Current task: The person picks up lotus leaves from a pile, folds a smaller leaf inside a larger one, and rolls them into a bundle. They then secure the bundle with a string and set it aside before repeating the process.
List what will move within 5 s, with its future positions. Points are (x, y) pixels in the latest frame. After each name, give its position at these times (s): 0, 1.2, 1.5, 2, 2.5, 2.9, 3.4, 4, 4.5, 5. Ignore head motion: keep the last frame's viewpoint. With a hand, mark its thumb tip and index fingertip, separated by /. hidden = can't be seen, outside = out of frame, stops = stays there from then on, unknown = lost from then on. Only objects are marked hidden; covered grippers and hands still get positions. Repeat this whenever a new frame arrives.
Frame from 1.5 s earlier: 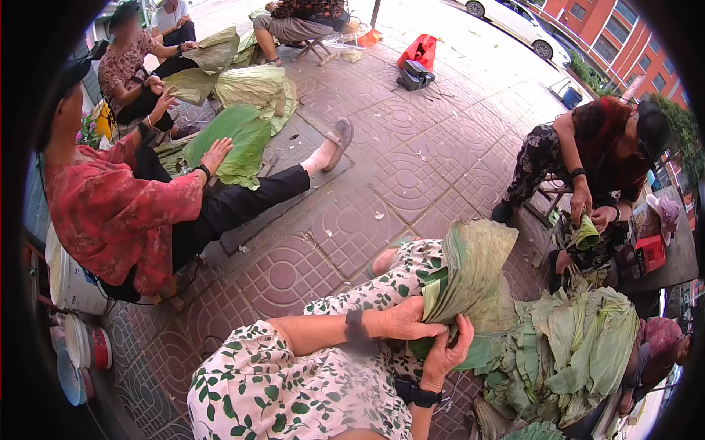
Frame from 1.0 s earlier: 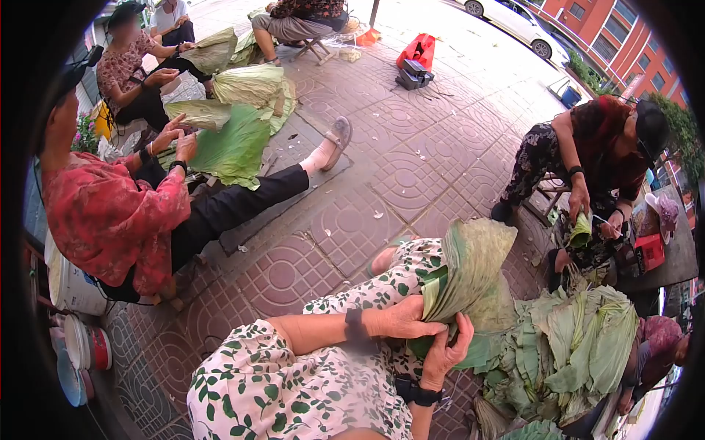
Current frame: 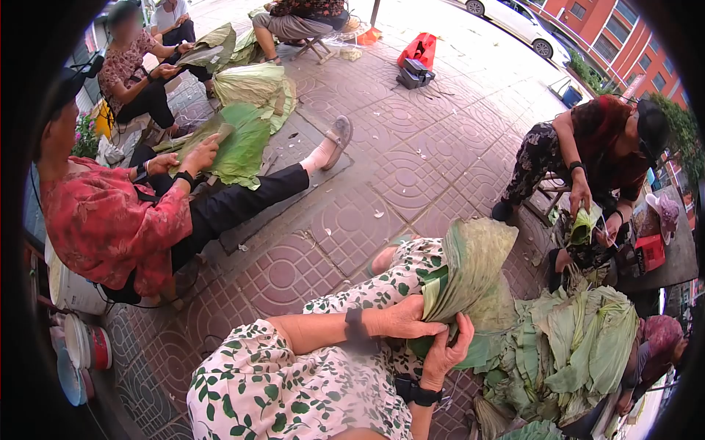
fresh green lotus leaf with folded insert: (468, 343) (473, 346) (480, 345) (485, 352) (461, 352) (472, 354) (469, 352) (454, 358) (459, 352) (483, 348)
large tan dried lotus leaf: (471, 267) (469, 265) (472, 267) (478, 274) (482, 288) (496, 289) (499, 293) (467, 286) (470, 290) (468, 280)
yellowish wilted lotus leaf: (493, 308) (493, 306) (500, 307) (508, 317) (512, 332) (570, 365) (600, 390) (514, 294) (505, 307) (506, 298)

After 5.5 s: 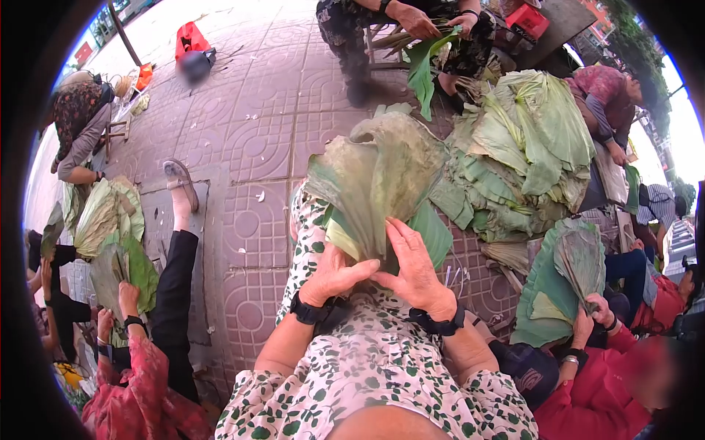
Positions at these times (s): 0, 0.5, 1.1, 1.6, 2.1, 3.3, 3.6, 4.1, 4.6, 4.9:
fresh green lotus leaf with folded insert: (425, 236) (430, 235) (435, 233) (431, 233) (431, 228) (396, 227) (395, 221) (392, 239) (397, 225) (398, 223)
large tan dried lotus leaf: (346, 192) (354, 182) (356, 181) (353, 182) (352, 179) (415, 160) (597, 147) (448, 215) (525, 229) (575, 227)
yellowish wilted lotus leaf: (401, 170) (415, 171) (413, 176) (409, 175) (406, 172) (448, 191) (602, 187) hidden hidden hidden
left hand: (377, 263)/(367, 219) (380, 263)/(374, 229) (384, 258)/(380, 231) (384, 258)/(380, 231) (382, 258)/(379, 232) (382, 258)/(381, 238) (383, 258)/(379, 232) stops
right hand: (376, 274)/(388, 224) (381, 278)/(395, 226) (380, 281)/(399, 226) (383, 262)/(398, 226) (386, 258)/(398, 225) (462, 223)/(462, 209) (605, 239)/(608, 222) (490, 266)/(483, 243) (568, 271)/(576, 249) (613, 285)/(622, 266)

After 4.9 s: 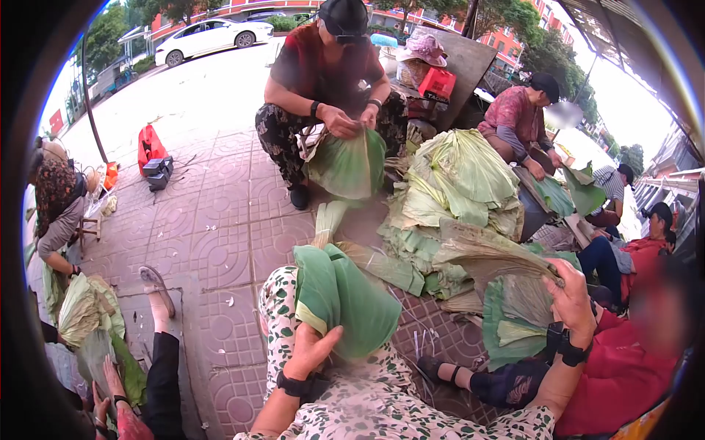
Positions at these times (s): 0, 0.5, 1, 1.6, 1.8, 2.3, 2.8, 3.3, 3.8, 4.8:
fresh green lotus leaf with folded insert: (344, 299) (341, 298) (319, 296) (344, 299) (344, 297) (337, 300) stops
large tan dried lotus leaf: (488, 253) (431, 189) (417, 236) (454, 253) (471, 231) (453, 230) (415, 231) (414, 231) (408, 227) (460, 246)
left hand: (340, 330)/(333, 309) (340, 329)/(333, 309) (339, 333)/(334, 313) (342, 331)/(335, 308) (342, 331)/(334, 307) (340, 332)/(333, 308) (340, 332)/(333, 308) (343, 330)/(337, 305) (342, 332)/(336, 307) (330, 318)/(322, 297)
right hand: (544, 280)/(546, 261) (487, 224)/(489, 205) (501, 209)/(491, 196) (501, 238)/(499, 226) (495, 231)/(493, 219) (485, 230)/(488, 213) (458, 226)/(467, 218) (464, 229)/(475, 220) (464, 225)/(473, 215) (485, 220)/(484, 211)

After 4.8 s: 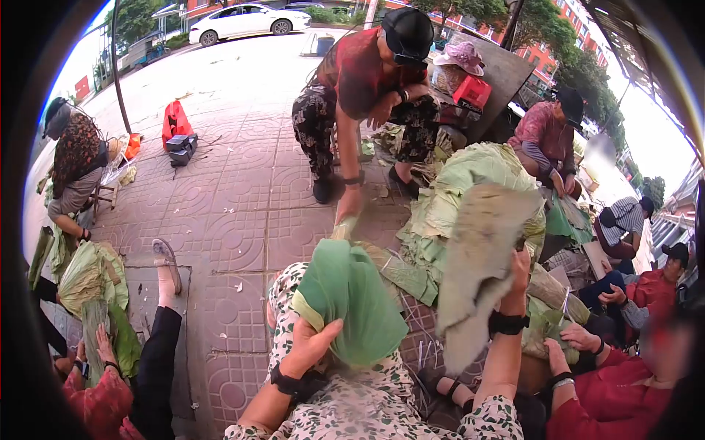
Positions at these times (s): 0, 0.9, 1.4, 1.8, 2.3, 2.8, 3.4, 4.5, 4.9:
fresh green lotus leaf with folded insert: (348, 302) (357, 263) (296, 239) (274, 223) (284, 218) (278, 235) (259, 225) (269, 214) (263, 206)
large tan dried lotus leaf: (481, 264) (443, 159) (363, 182) (369, 212) (374, 208) (366, 209) (350, 199) (372, 189) (374, 189)
left hand: (341, 322)/(336, 300) (304, 200)/(312, 192) (275, 210)/(276, 204) (264, 209)/(268, 204) (265, 204)/(271, 201) (257, 209)/(261, 205) (249, 205)/(250, 201) (231, 193)/(240, 189) (227, 194)/(234, 189)
right hand: (511, 242)/(510, 232) (527, 183)/(523, 165) (425, 162)/(418, 153) (410, 195)/(404, 186) (416, 193)/(410, 183) (405, 190)/(403, 181) (405, 180)/(388, 173) (417, 182)/(413, 173) (423, 183)/(415, 171)

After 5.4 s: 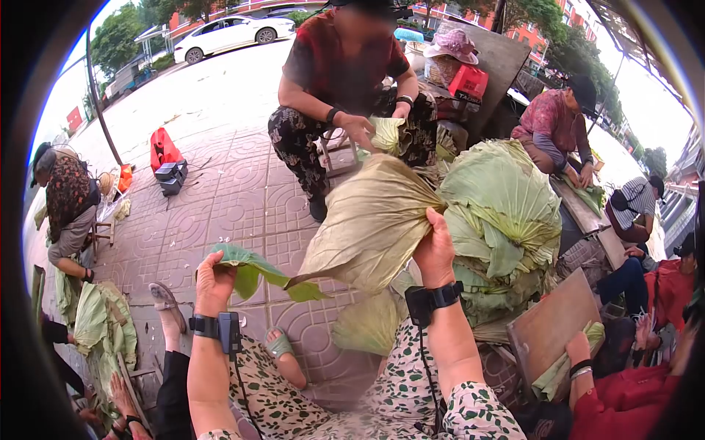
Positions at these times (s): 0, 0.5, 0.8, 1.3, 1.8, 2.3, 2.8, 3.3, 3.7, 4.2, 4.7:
fresh green lotus leaf with folded insert: (256, 268) (246, 258) (232, 273) (243, 262) (254, 267) (254, 268) (252, 266) (248, 262) (252, 267) (247, 269) (251, 278)
large tan dried lotus leaf: (369, 225) (351, 244) (322, 246) (342, 235) (355, 240) (364, 234) (352, 240) (336, 242) (341, 221) (353, 242) (329, 223)
left hand: (218, 252)/(218, 249) (223, 249)/(227, 244) (222, 252)/(223, 251) (224, 253)/(224, 250) (225, 252)/(225, 249) (225, 252)/(225, 248) (226, 251)/(228, 245) (227, 250)/(229, 245) (228, 253)/(231, 248) (230, 254)/(232, 248) (235, 255)/(233, 255)
right hand: (429, 211)/(419, 199) (399, 223)/(396, 211) (411, 220)/(404, 209) (419, 214)/(410, 204) (413, 217)/(406, 206) (406, 218)/(402, 206) (400, 218)/(397, 208) (401, 219)/(399, 211) (416, 215)/(411, 206) (407, 218)/(404, 208) (410, 211)/(396, 204)

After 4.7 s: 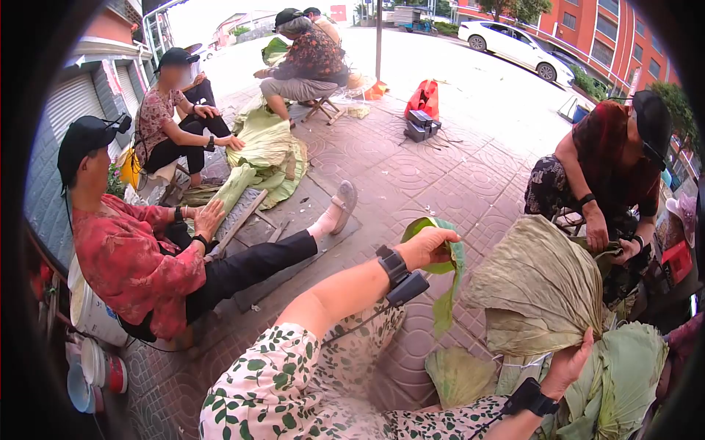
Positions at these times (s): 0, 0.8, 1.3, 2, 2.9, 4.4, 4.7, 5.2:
large tan dried lotus leaf: (538, 286) (533, 283) (545, 301) (538, 300) (521, 288) (544, 303) (582, 315) (550, 309)
right hand: (589, 334)/(586, 319) (581, 322)/(577, 309) (583, 329)/(583, 317) (591, 329)/(584, 313) (581, 325)/(578, 313) (584, 320)/(582, 311) (593, 324)/(585, 306) (590, 326)/(586, 314)

